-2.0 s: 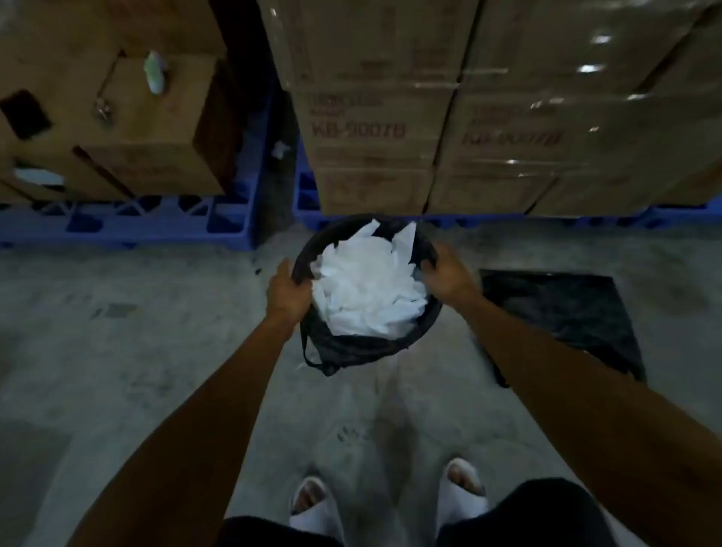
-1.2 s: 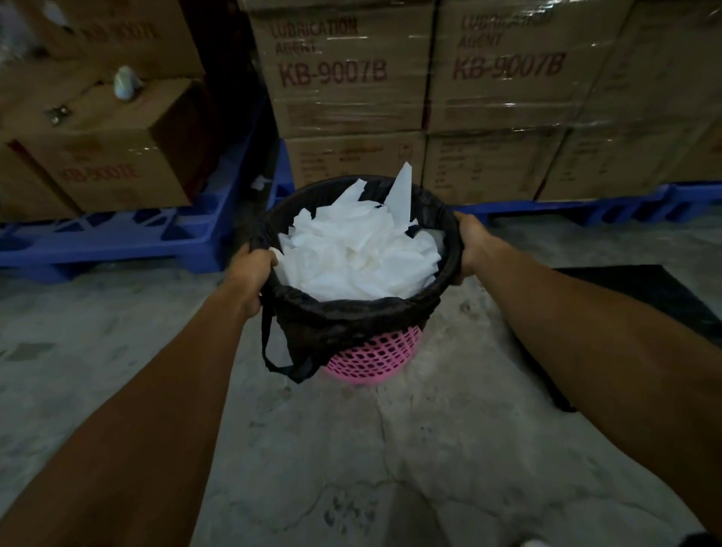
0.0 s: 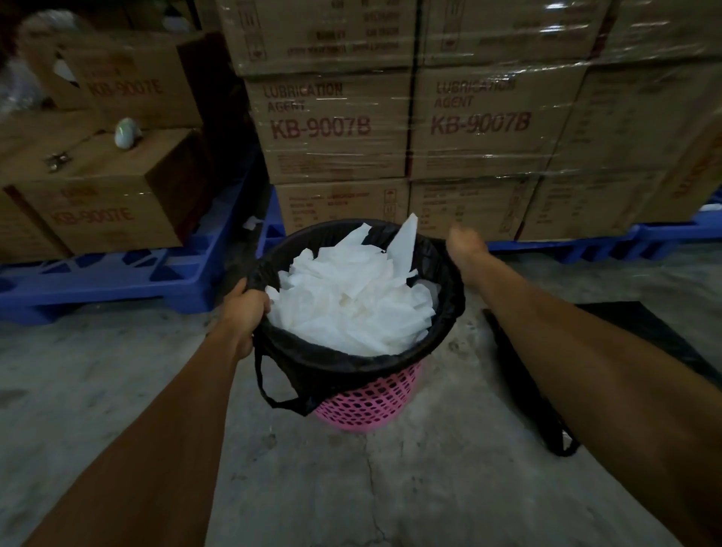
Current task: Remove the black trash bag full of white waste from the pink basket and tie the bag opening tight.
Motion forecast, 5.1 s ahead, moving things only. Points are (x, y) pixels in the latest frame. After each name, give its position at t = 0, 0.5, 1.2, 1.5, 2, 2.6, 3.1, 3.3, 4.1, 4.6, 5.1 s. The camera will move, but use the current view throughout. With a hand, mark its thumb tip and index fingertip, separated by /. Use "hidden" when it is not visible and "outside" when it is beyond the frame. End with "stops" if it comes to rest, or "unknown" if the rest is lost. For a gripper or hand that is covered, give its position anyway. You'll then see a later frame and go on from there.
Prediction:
pink plastic basket: (363, 392) (370, 406) (387, 383) (378, 389) stops
black trash bag of white waste: (354, 307) (359, 317) (364, 300) (363, 309) (363, 302) (359, 285) (362, 281) (366, 292) (351, 308) (353, 299) (354, 290)
left hand: (269, 312)/(266, 278) (269, 316)/(279, 276) (277, 270)/(294, 288) (266, 304)/(285, 339) (260, 249)/(263, 249) (310, 147)/(297, 126) (281, 200)/(292, 203) (339, 192)/(340, 181) (327, 185)/(334, 177) (325, 266)/(330, 256) (277, 237)/(294, 235)
right hand: (451, 226)/(442, 238) (439, 249)/(429, 268) (383, 212)/(381, 212) (354, 267)/(342, 265) (327, 221)/(329, 227) (335, 172)/(335, 178) (370, 132)/(366, 143) (345, 148)/(333, 162) (306, 251)/(301, 243) (313, 220)/(315, 232) (369, 172)/(357, 201)

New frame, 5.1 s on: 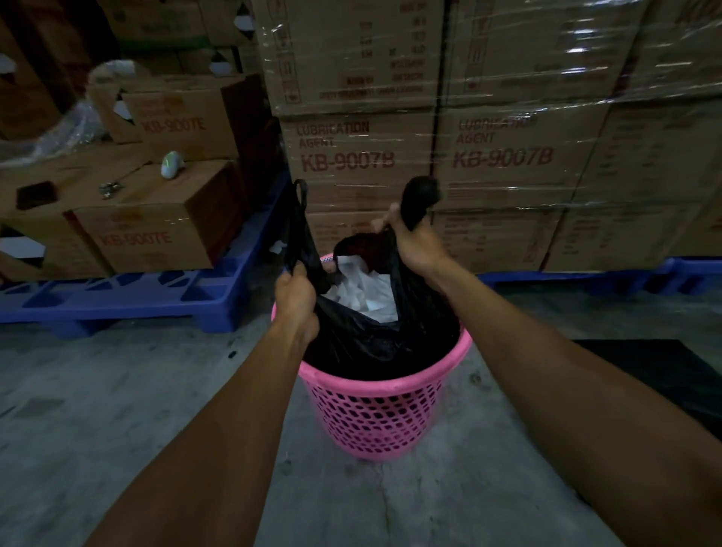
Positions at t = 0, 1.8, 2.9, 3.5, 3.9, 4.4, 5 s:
black trash bag of white waste: (375, 318) (375, 338) (375, 333) (375, 332) (377, 328) (380, 330) (383, 337)
left hand: (303, 265)/(319, 262) (333, 258)/(349, 270) (346, 257)/(353, 268) (343, 252)/(346, 257) (332, 249)/(323, 251) (284, 298)/(285, 304) (379, 292)/(378, 270)
right hand: (392, 205)/(381, 232) (343, 256)/(348, 268) (357, 256)/(354, 257) (378, 289)/(354, 264) (398, 214)/(392, 238) (405, 265)/(398, 257) (362, 229)/(368, 245)

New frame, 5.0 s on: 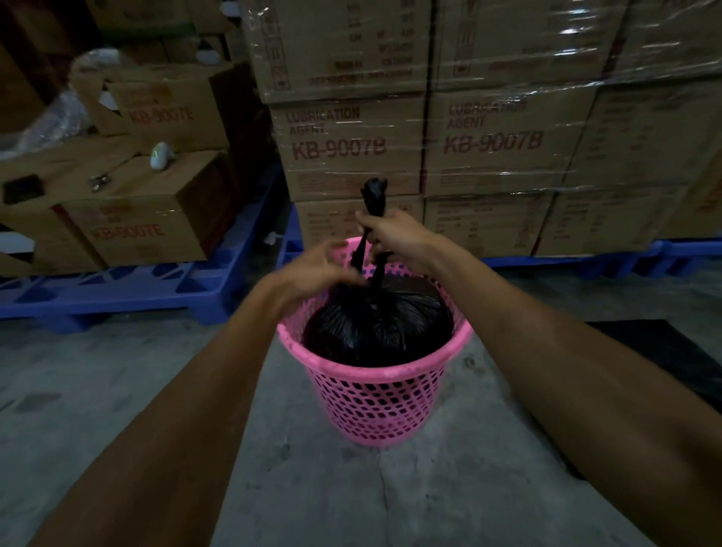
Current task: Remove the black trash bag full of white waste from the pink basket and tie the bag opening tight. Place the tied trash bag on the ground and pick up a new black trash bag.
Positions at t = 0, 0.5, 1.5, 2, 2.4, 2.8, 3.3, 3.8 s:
pink plastic basket: (375, 368) (375, 368) (374, 343) (380, 314) (372, 318) (372, 318) (419, 328) (423, 317)
black trash bag of white waste: (377, 320) (381, 323) (364, 225) (213, 219) (201, 391) (196, 380) stops
empty black trash bag: (654, 356) (654, 356) (654, 356) (654, 356) (654, 356) (654, 356) (654, 356) (639, 358)
left hand: (372, 276)/(370, 255) (359, 283)/(361, 275) (293, 127)/(288, 136) (129, 129)/(110, 128) (162, 339)/(159, 355) (255, 280)/(258, 262) (490, 417)/(504, 362) (488, 415)/(511, 360)
right hand: (354, 214)/(360, 230) (359, 207)/(359, 239) (443, 306)/(478, 276) (444, 317)/(477, 279) (443, 320)/(474, 285) (453, 321)/(475, 284) (548, 326)/(534, 336) (568, 367)/(569, 371)

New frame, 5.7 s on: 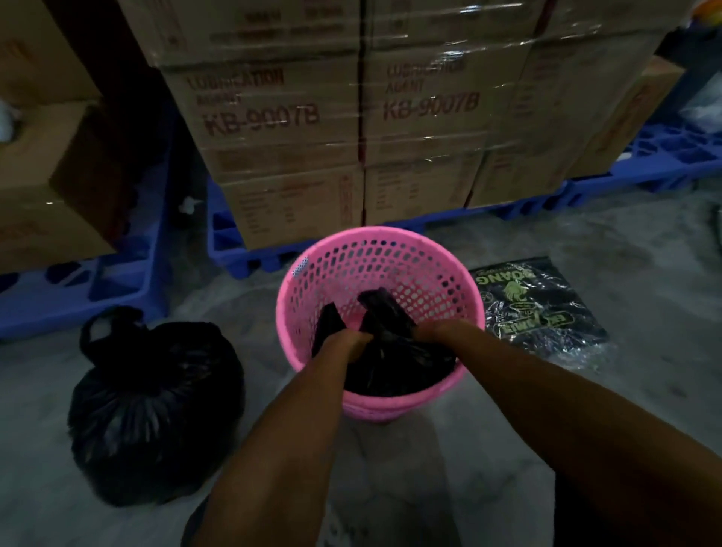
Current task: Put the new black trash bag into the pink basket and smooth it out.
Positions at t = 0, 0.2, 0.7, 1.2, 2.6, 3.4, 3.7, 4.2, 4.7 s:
pink plastic basket: (379, 316) (379, 316) (379, 316) (379, 316) (363, 407) (359, 374) (359, 342) (364, 335) (370, 334)
empty black trash bag: (386, 352) (376, 323) (391, 317) (397, 327) (372, 314) (354, 303) (345, 282) (353, 276) (354, 279)
left hand: (374, 337)/(365, 333) (338, 290)/(348, 280) (393, 270)/(400, 263) (379, 332)/(376, 336) (289, 280)/(295, 280) (281, 302)/(288, 290) (270, 306)/(269, 300) (364, 295)/(350, 286) (386, 334)/(390, 326)
right hand: (408, 336)/(414, 331) (401, 298)/(405, 290) (421, 259)/(411, 256) (433, 263)/(425, 259) (406, 273)/(396, 268) (417, 270)/(409, 282) (428, 265)/(409, 246) (436, 254)/(427, 251) (450, 249)/(448, 248)

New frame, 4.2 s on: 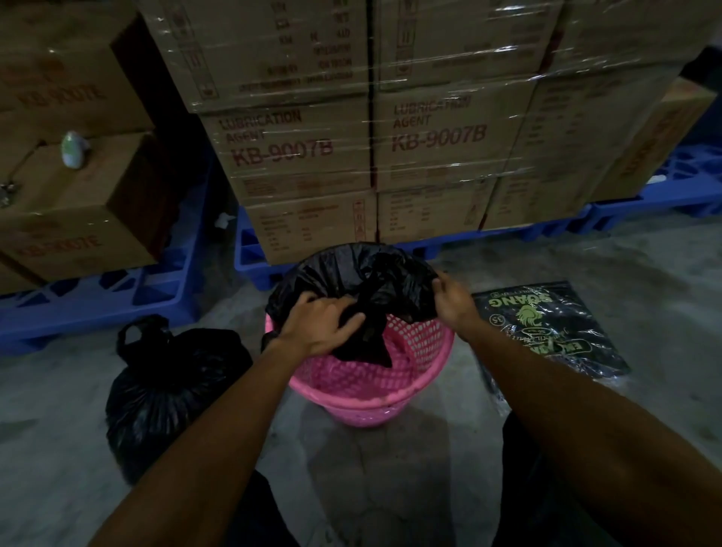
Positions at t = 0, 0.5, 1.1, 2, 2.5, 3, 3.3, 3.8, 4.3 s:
pink plastic basket: (361, 352) (364, 351) (365, 342) (354, 331) (350, 336) (349, 351) (340, 352) (357, 335) (367, 337)
empty black trash bag: (355, 295) (355, 299) (365, 294) (358, 283) (349, 281) (354, 301) (337, 295) (364, 277) (366, 274)
left hand: (362, 315)/(353, 304) (381, 352)/(386, 344) (417, 377)/(427, 344) (371, 344)/(380, 342) (290, 303)/(268, 305) (258, 288)/(258, 299) (249, 326)/(251, 319) (265, 301)/(278, 320) (297, 324)/(304, 314)
right hand: (436, 278)/(430, 274) (449, 274)/(447, 273) (455, 268)/(446, 288) (432, 286)/(440, 298) (414, 287)/(428, 294) (433, 292)/(439, 296) (417, 282)/(422, 289) (440, 282)/(444, 287) (440, 311)/(443, 298)

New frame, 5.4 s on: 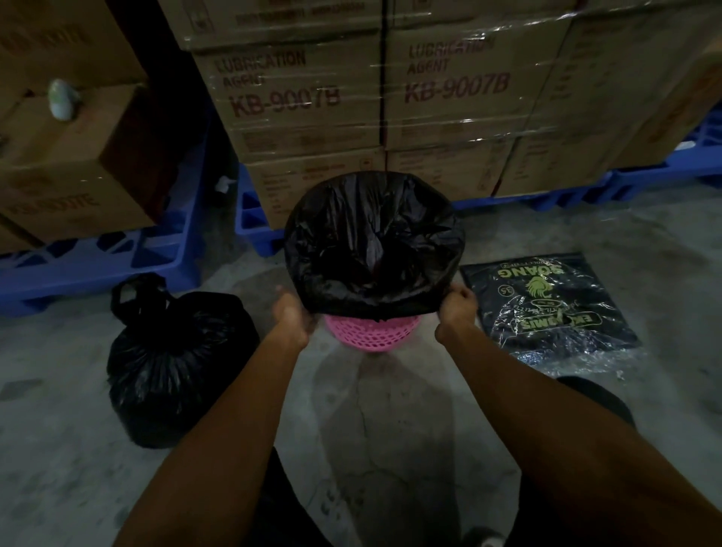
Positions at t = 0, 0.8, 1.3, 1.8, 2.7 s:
pink plastic basket: (373, 305) (388, 329) (387, 340) (398, 338) (384, 321)
empty black trash bag: (373, 246) (388, 326) (388, 339) (409, 340) (385, 321)
left hand: (285, 283)/(304, 288) (304, 248)/(315, 277) (316, 267)/(323, 276) (314, 302)/(327, 291) (304, 294)/(314, 262)
right hand: (452, 287)/(448, 284) (456, 269)/(446, 268) (379, 384)/(365, 343) (376, 396)/(349, 365) (378, 279)/(378, 278)

